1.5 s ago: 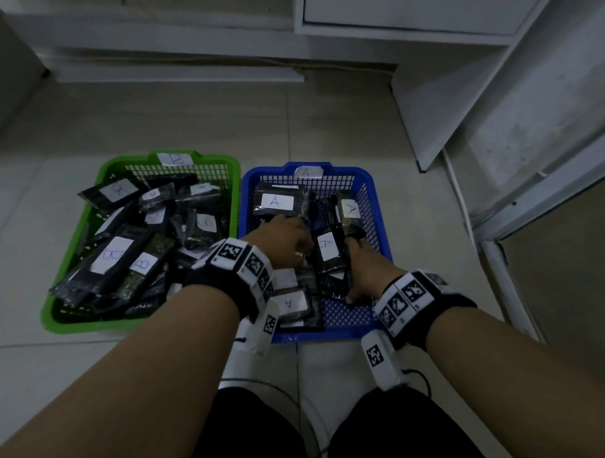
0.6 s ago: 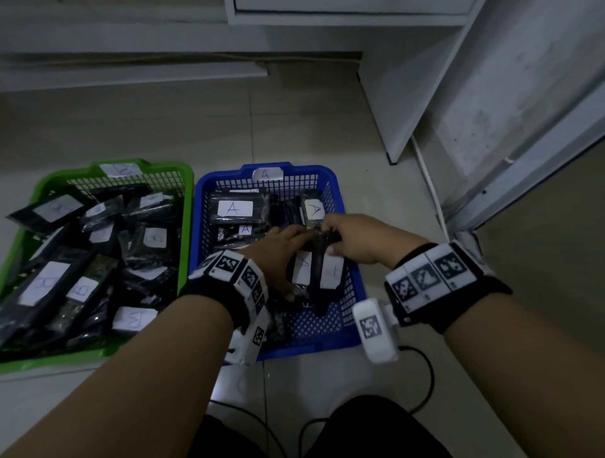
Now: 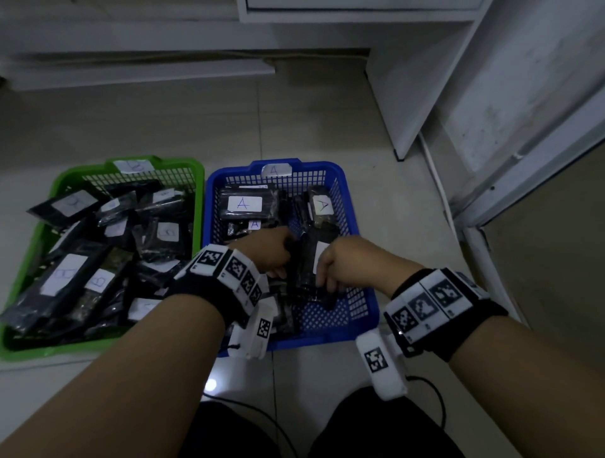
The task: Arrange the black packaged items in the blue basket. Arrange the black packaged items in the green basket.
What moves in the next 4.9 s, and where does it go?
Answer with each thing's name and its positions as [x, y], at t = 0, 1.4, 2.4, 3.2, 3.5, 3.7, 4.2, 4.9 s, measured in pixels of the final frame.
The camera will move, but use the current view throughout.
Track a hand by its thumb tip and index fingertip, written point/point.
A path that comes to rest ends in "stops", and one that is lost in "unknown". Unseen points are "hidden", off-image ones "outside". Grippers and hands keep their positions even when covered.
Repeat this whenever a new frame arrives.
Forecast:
long black package with white label: [320, 260] [307, 255] [310, 243] hidden hidden hidden hidden hidden
small black package labelled B: [113, 206] [113, 206] [113, 206] [113, 206] [116, 202] [128, 207] [131, 210] [131, 216]
left hand: [285, 254]/[294, 245] [247, 246]/[258, 237] [131, 244]/[145, 235] [122, 233]/[133, 234] [102, 220]/[111, 211] [111, 225]/[116, 206] [117, 222]/[114, 205] [121, 215]/[106, 206]
right hand: [332, 277]/[320, 282] [302, 279]/[296, 265] [212, 229]/[203, 227] [196, 225]/[186, 218] [170, 210]/[153, 196] [169, 219]/[159, 203] [187, 201]/[164, 182] [151, 205]/[146, 190]

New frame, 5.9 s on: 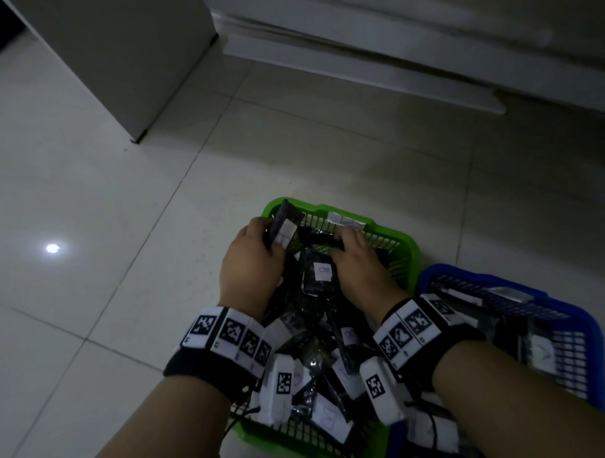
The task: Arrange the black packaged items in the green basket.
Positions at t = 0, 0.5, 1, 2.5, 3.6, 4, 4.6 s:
flat black package labelled B: [283, 229] [283, 231] [288, 237] [270, 237] [290, 238] [272, 238] [272, 240]
small black package labelled B: [320, 272] [323, 275] [360, 264] [369, 265] hidden hidden hidden
short black package labelled B: hidden hidden hidden [296, 259] [377, 255] [383, 258] [383, 258]
left hand: [275, 240]/[270, 220] [269, 247]/[280, 234] [274, 253]/[281, 240] [260, 254]/[268, 243] [280, 252]/[286, 239] [265, 253]/[270, 240] [261, 254]/[270, 241]
right hand: [339, 274]/[337, 265] [316, 286]/[320, 256] [382, 271]/[376, 243] [292, 272]/[304, 258] [356, 286]/[367, 264] [332, 257]/[321, 224] [322, 250]/[314, 244]

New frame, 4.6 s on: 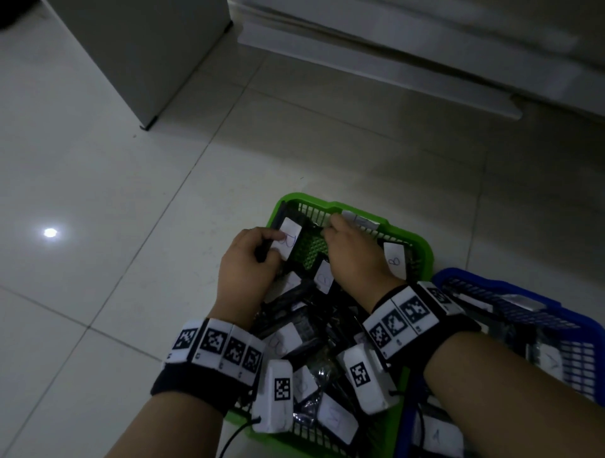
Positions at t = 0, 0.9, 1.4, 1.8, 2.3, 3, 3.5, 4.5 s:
flat black package labelled B: [287, 236] [303, 233] [330, 235] [339, 234] [319, 231] [319, 231] [319, 231] hidden
black package labelled B: [333, 233] [330, 249] [328, 255] [328, 255] [311, 250] [312, 253] [320, 242] [322, 230]
left hand: [274, 250]/[283, 237] [282, 228]/[293, 217] [289, 223]/[303, 212] [289, 216]/[309, 204] [281, 255]/[293, 249] [273, 251]/[288, 232] [296, 292]/[298, 259] [320, 278]/[311, 262]
right hand: [334, 248]/[326, 241] [338, 249]/[328, 231] [356, 239]/[349, 222] [361, 235]/[349, 214] [339, 264]/[325, 255] [338, 251]/[323, 231] [335, 264]/[324, 258] [378, 275]/[362, 267]

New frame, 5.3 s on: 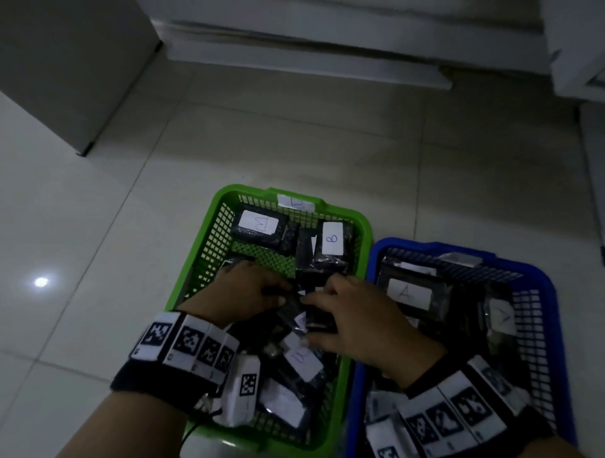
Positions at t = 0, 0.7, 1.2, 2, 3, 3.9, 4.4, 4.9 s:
shiny black package labelled B: [320, 316] [258, 236] [261, 229] [266, 227] stops
long black package labelled B: [230, 329] [230, 329] [230, 329] [212, 334] [230, 321] [244, 276] [239, 280] [233, 285]
olive-black package labelled B: [241, 369] [241, 369] [241, 369] [255, 359] [249, 327] [220, 273] [228, 268] [215, 264]
left hand: [287, 302]/[293, 289] [224, 271]/[227, 242] [232, 287]/[231, 255] [209, 350]/[207, 305] [199, 293]/[212, 279] [204, 295]/[205, 261] [195, 291]/[203, 260] [212, 296]/[206, 254]
right hand: [301, 339]/[300, 294] [262, 249]/[243, 225] [268, 258]/[267, 227] [268, 351]/[271, 335] [231, 321]/[236, 274] [233, 261]/[258, 248] [232, 265]/[250, 231] [228, 293]/[240, 277]

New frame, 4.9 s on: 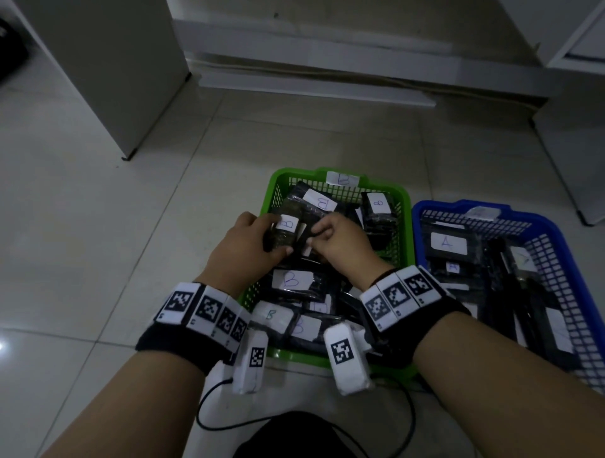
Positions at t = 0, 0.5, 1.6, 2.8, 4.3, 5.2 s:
olive-black package labelled B: [286, 225] [274, 226] stops
wide black package labelled B: [366, 339] [366, 339] hidden [356, 304] [356, 337] [356, 337]
black package with large B label: [295, 280] [307, 274] hidden hidden hidden hidden
small black package with white label: [272, 316] [272, 316] [281, 309] [315, 323] [346, 292] [349, 299]
slim black package with small B label: [369, 263] [369, 263] [369, 263] [369, 263] [364, 259] [402, 255]
left hand: [290, 248]/[278, 216] [281, 258]/[267, 233] [282, 302]/[283, 293] [310, 320]/[320, 305] [331, 290]/[341, 283] [391, 281]/[376, 285]
right hand: [302, 247]/[308, 235] [323, 287]/[321, 264] [322, 331]/[321, 316] [368, 319]/[372, 293] [367, 283]/[371, 248] [403, 264]/[417, 257]

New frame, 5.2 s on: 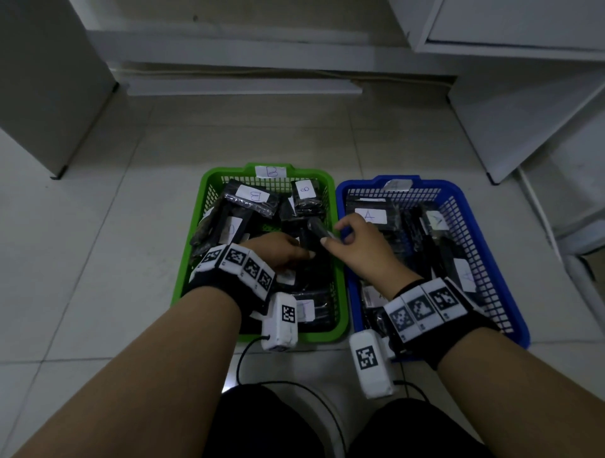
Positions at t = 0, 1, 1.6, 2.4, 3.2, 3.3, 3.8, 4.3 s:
slim black package with small B label: [321, 231] [301, 237] [298, 245] [285, 248] [281, 250] [281, 249] [283, 246] [286, 243]
left hand: [316, 256]/[307, 262] [284, 246]/[287, 239] [279, 266]/[285, 240] [256, 261]/[272, 261] [257, 261]/[272, 269] [255, 261]/[272, 270] [254, 261]/[277, 263] [244, 215]/[258, 208]
right hand: [321, 238]/[335, 231] [295, 242]/[316, 240] [295, 272]/[309, 234] [290, 259]/[304, 222] [290, 272]/[295, 239] [292, 269]/[293, 237] [299, 247]/[289, 224] [305, 238]/[292, 233]

